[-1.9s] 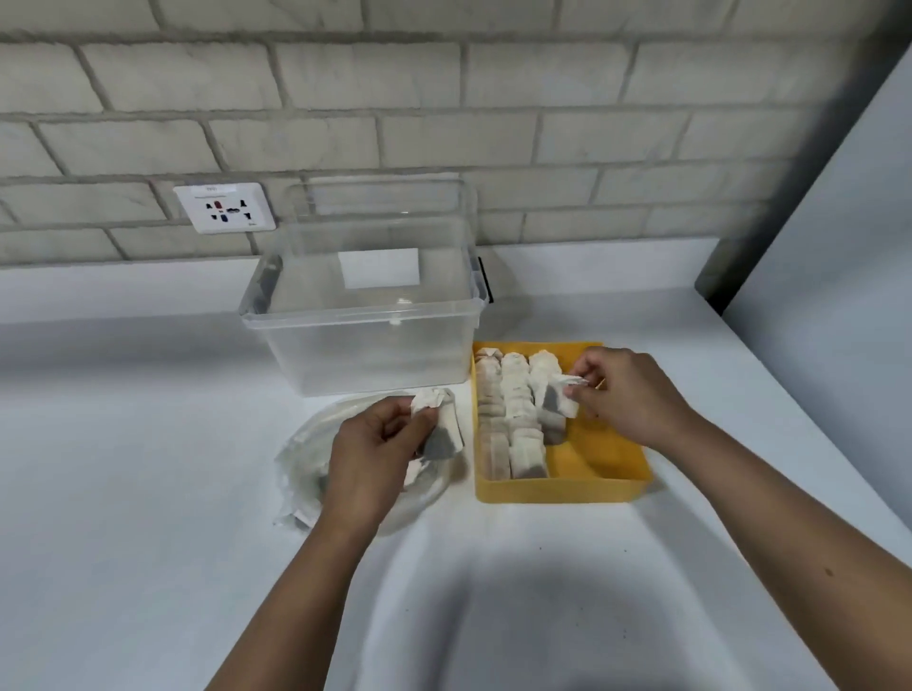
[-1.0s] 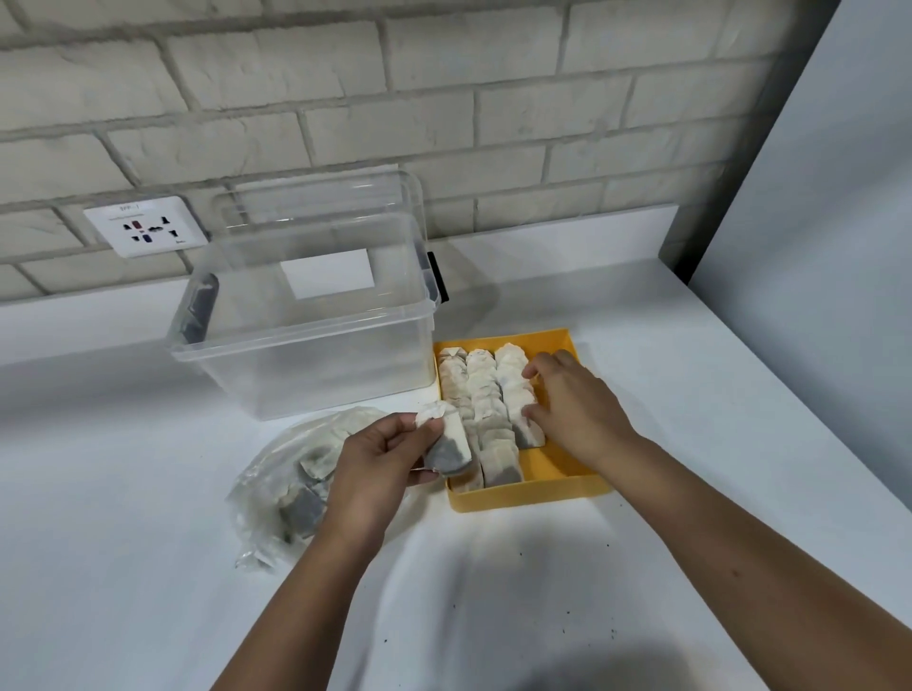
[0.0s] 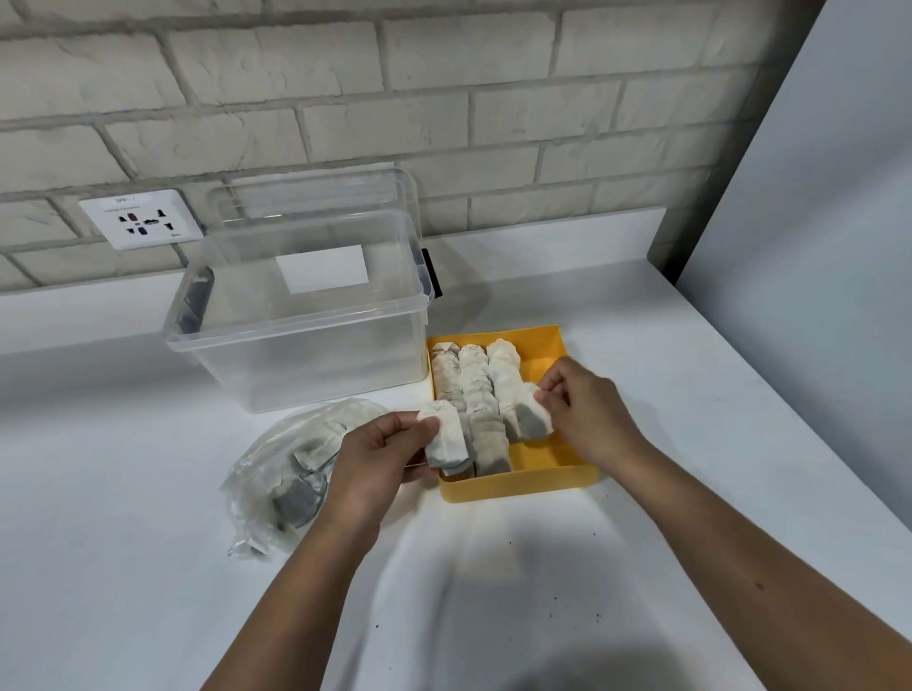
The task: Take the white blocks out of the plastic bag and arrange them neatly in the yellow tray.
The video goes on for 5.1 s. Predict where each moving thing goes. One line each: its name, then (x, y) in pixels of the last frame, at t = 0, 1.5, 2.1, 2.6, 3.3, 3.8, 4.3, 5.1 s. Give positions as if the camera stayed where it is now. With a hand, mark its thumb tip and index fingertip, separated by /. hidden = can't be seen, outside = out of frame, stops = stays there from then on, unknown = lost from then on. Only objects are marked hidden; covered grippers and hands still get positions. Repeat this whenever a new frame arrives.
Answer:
small stack of white sachets: (445, 436) (456, 436) (436, 431) (444, 430) (447, 434) (449, 430) (486, 411) (524, 443)
white sachet block: hidden (481, 441) (525, 429) (520, 438) (521, 445) hidden hidden hidden
white sachet block: hidden hidden hidden hidden (536, 424) (522, 443) (524, 449) hidden
left hand: (432, 425)/(439, 424) (448, 421)/(462, 422) (422, 416)/(434, 418) (432, 414)/(444, 415) (435, 421)/(443, 419) (430, 422)/(436, 424) (476, 399)/(477, 403) (440, 443)/(435, 427)
right hand: (536, 387)/(543, 390) (482, 401)/(479, 410) (539, 394)/(541, 410) (523, 399)/(532, 403) (541, 409)/(549, 414) (538, 435)/(546, 440) (488, 420)/(500, 415) (530, 438)/(548, 443)

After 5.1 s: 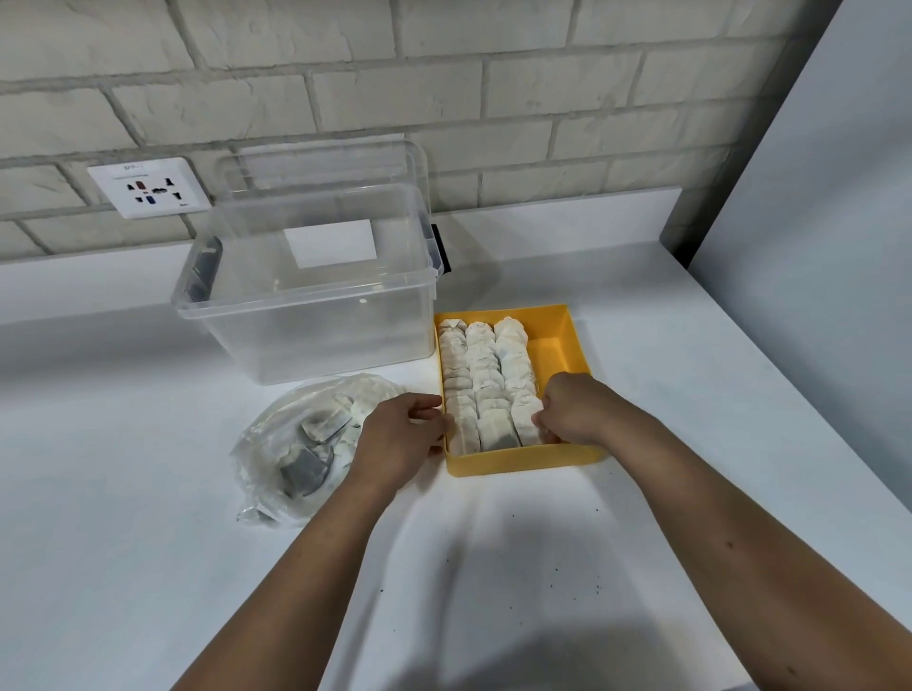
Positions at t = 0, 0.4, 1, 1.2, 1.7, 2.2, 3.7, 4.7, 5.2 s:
white and grey sachet block: hidden hidden (301, 472) (301, 472) (286, 466) (279, 455) (320, 529) (235, 496) (289, 508)
white sachet block: hidden hidden hidden hidden hidden hidden hidden (326, 485) (306, 496)
left hand: (445, 418)/(441, 403) (444, 422)/(441, 403) (294, 478)/(305, 463) (278, 514)/(270, 481) (271, 494)/(250, 436) (286, 449)/(286, 446) (297, 499)/(326, 503) (222, 484)/(234, 474) (273, 487)/(292, 471)
right hand: (536, 416)/(553, 421) (527, 401)/(547, 397) (337, 467)/(320, 460) (326, 469)/(312, 453) (289, 483)/(313, 474) (297, 473)/(314, 449) (340, 515)/(344, 516) (319, 479)/(330, 474) (293, 481)/(318, 479)

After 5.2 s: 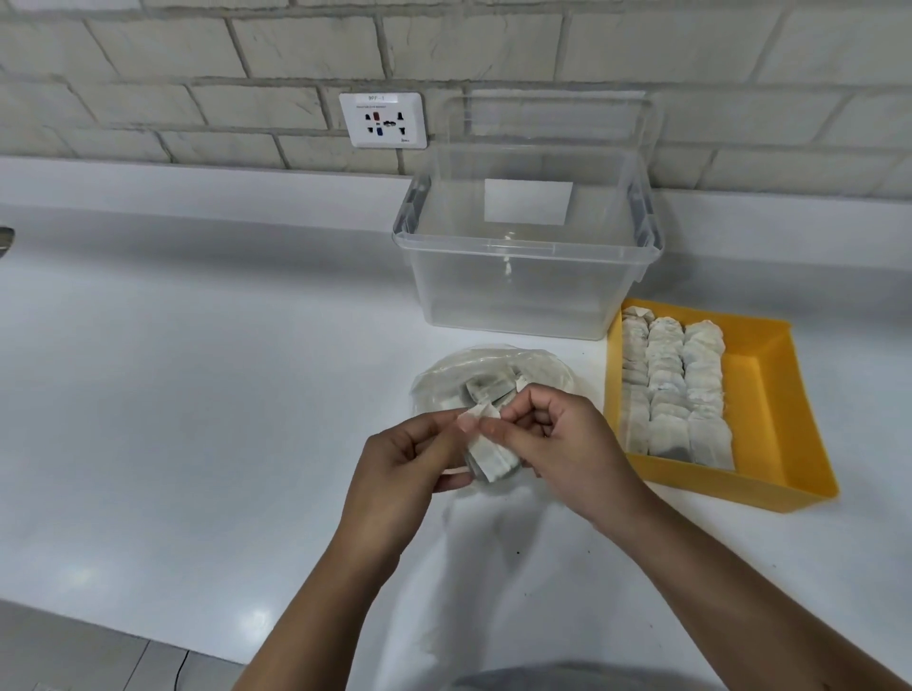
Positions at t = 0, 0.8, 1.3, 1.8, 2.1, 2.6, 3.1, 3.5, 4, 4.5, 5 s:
white and grey sachet block: (484, 450) (409, 427) (417, 416) (561, 459) (623, 426) (684, 395) (675, 394) (693, 397) (702, 407) (694, 412) (690, 417)
white sachet block: (489, 443) (407, 420) (414, 408) (564, 456) (630, 423) (691, 390) (680, 388) (702, 393) (756, 384) (753, 379) (749, 355)
white sachet block: hidden hidden (487, 392) (605, 457) (775, 399) (751, 356) (750, 350) (785, 341) (785, 341) (785, 341) hidden
left hand: (464, 424)/(481, 415) (386, 417)/(400, 400) (392, 401)/(406, 387) (550, 431)/(570, 427) (613, 400)/(629, 400) (685, 367)/(689, 366) (670, 368)/(676, 368) (692, 370)/(686, 374) (693, 381)/(695, 384) (685, 385)/(688, 389) (681, 391)/(686, 396)
right hand: (480, 425)/(500, 430) (440, 440)/(436, 429) (499, 411)/(511, 395) (592, 446)/(604, 452) (778, 394)/(793, 389) (755, 345)/(761, 346) (758, 327)/(772, 329) (702, 390)/(722, 383) (777, 376)/(779, 380) (760, 365)/(767, 369) (763, 338)/(770, 345)

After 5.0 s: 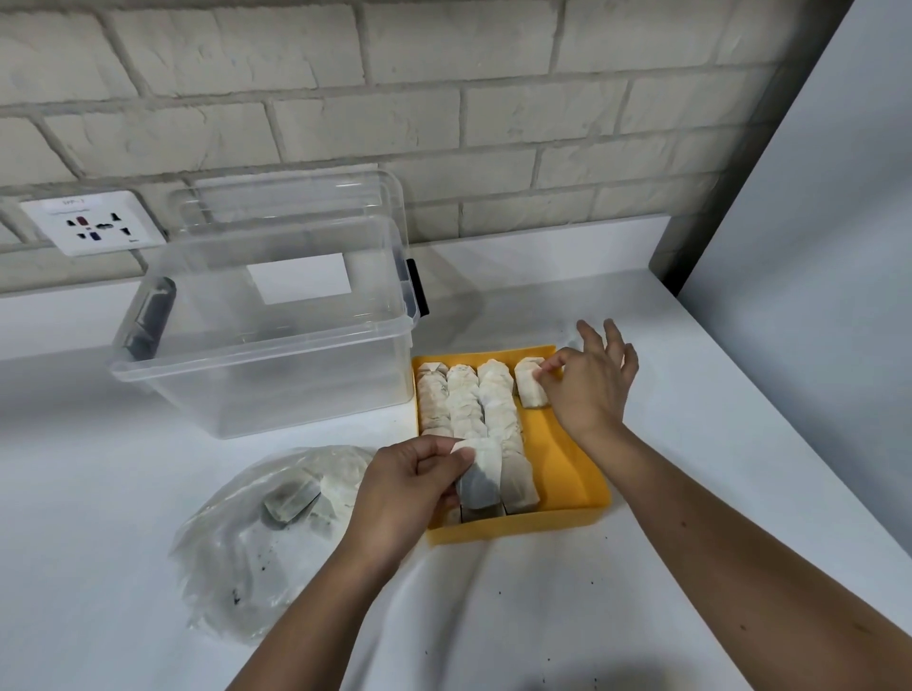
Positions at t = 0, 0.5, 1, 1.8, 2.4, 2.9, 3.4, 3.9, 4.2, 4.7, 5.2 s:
clear plastic bag: (274, 541) (274, 541) (274, 541) (274, 541) (274, 541) (274, 541) (274, 541) (274, 541) (274, 541) (274, 541) (280, 590)
white and grey sachet block: (479, 474) (476, 474) (474, 470) (472, 466) (469, 468) (479, 454) (541, 418) (539, 412) stops
white sachet block: hidden hidden hidden (545, 443) (534, 399) (535, 396) (536, 393) hidden hidden hidden hidden
left hand: (466, 450)/(472, 453) (463, 450)/(471, 454) (461, 447)/(467, 450) (466, 441)/(469, 440) (463, 440)/(472, 441) (468, 437)/(468, 434) (422, 436)/(417, 429) (421, 452)/(420, 437) (417, 450)/(416, 437) (270, 442)/(275, 443) (269, 488)/(270, 482)
right hand: (538, 364)/(548, 366) (531, 366)/(555, 371) (536, 362)/(551, 359) (553, 437)/(559, 441) (543, 372)/(550, 377) (491, 402)/(496, 393) (547, 414)/(561, 413) (546, 389)/(553, 389) (540, 389)/(550, 380) (388, 469)/(379, 461) (325, 559)/(307, 487)

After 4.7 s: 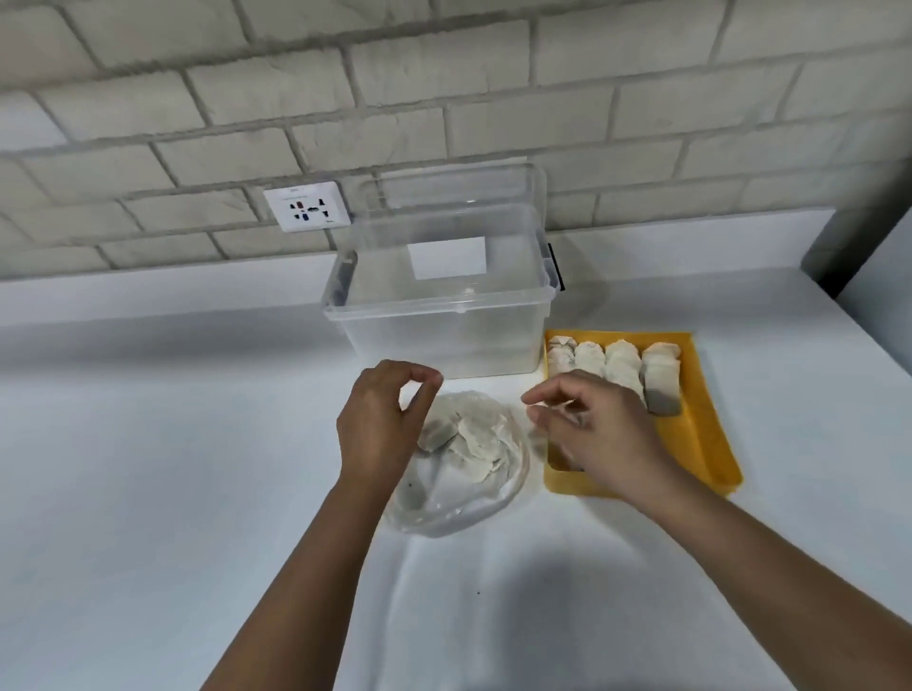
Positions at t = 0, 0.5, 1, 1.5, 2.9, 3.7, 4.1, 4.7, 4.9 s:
clear plastic bag: (453, 464) (432, 494) (433, 487) (437, 484) (453, 482) stops
white sachet block: hidden hidden hidden hidden hidden hidden (416, 448) (437, 486) (406, 474)
white sachet block: hidden hidden hidden hidden (456, 490) (463, 491) (475, 468) (443, 481) (408, 475)
left hand: (435, 375)/(437, 378) (427, 415)/(424, 414) (410, 398)/(406, 403) (413, 395)/(409, 399) (396, 482)/(421, 466) (440, 488)/(445, 500) (401, 442)/(410, 450) (426, 469)/(429, 466) (391, 460)/(397, 463)
right hand: (531, 407)/(524, 400) (463, 482)/(452, 422) (458, 473)/(439, 441) (462, 463)/(449, 451) (463, 470)/(460, 456) (465, 479)/(472, 471) (487, 452)/(494, 452) (455, 452)/(459, 455) (463, 491)/(458, 472)

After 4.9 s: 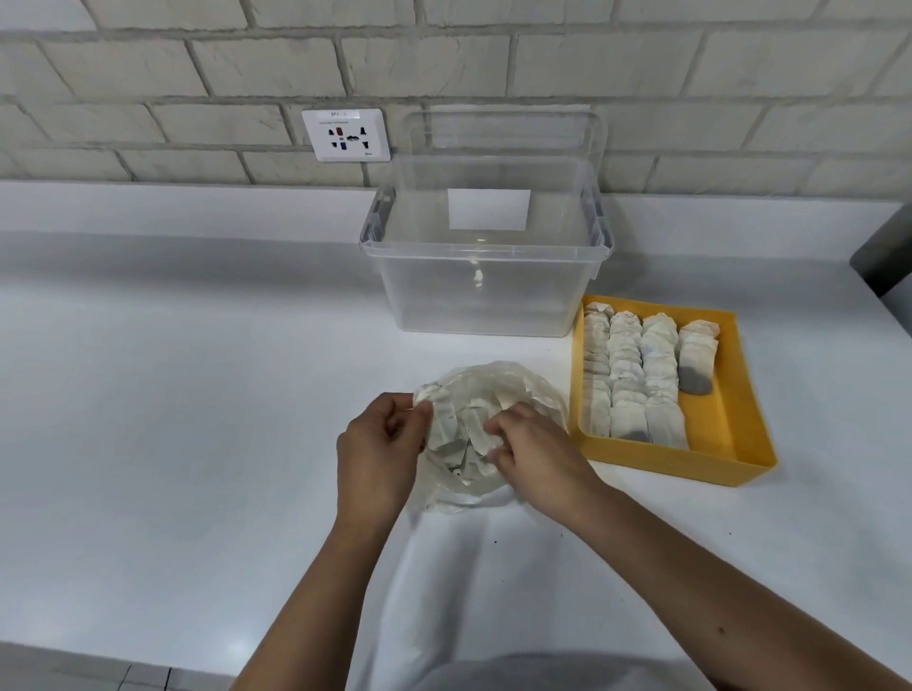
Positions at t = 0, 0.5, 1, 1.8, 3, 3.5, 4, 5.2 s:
white sachet block: (439, 419) (442, 418) (488, 447) (437, 435) (648, 364) (652, 374) (652, 366) (677, 374)
white sachet block: (442, 420) (445, 421) hidden hidden hidden hidden (658, 367) (688, 377)
white and grey sachet block: (483, 432) (499, 449) (494, 444) (439, 434) (650, 365) (666, 373) (726, 400) hidden
white sachet block: hidden hidden hidden (478, 452) (699, 383) (709, 378) (723, 372) hidden
left hand: (424, 403)/(430, 407) (429, 398)/(437, 404) (489, 438)/(492, 433) (427, 410)/(431, 415) (642, 337)/(631, 335) (655, 354)/(645, 357) (653, 344)/(649, 349) (676, 360)/(661, 359)
right hand: (488, 444)/(483, 425) (512, 429)/(516, 439) (497, 417)/(505, 425) (479, 459)/(484, 459) (704, 359)/(708, 358) (676, 355)/(683, 344) (724, 399)/(737, 402) (709, 358)/(714, 357)

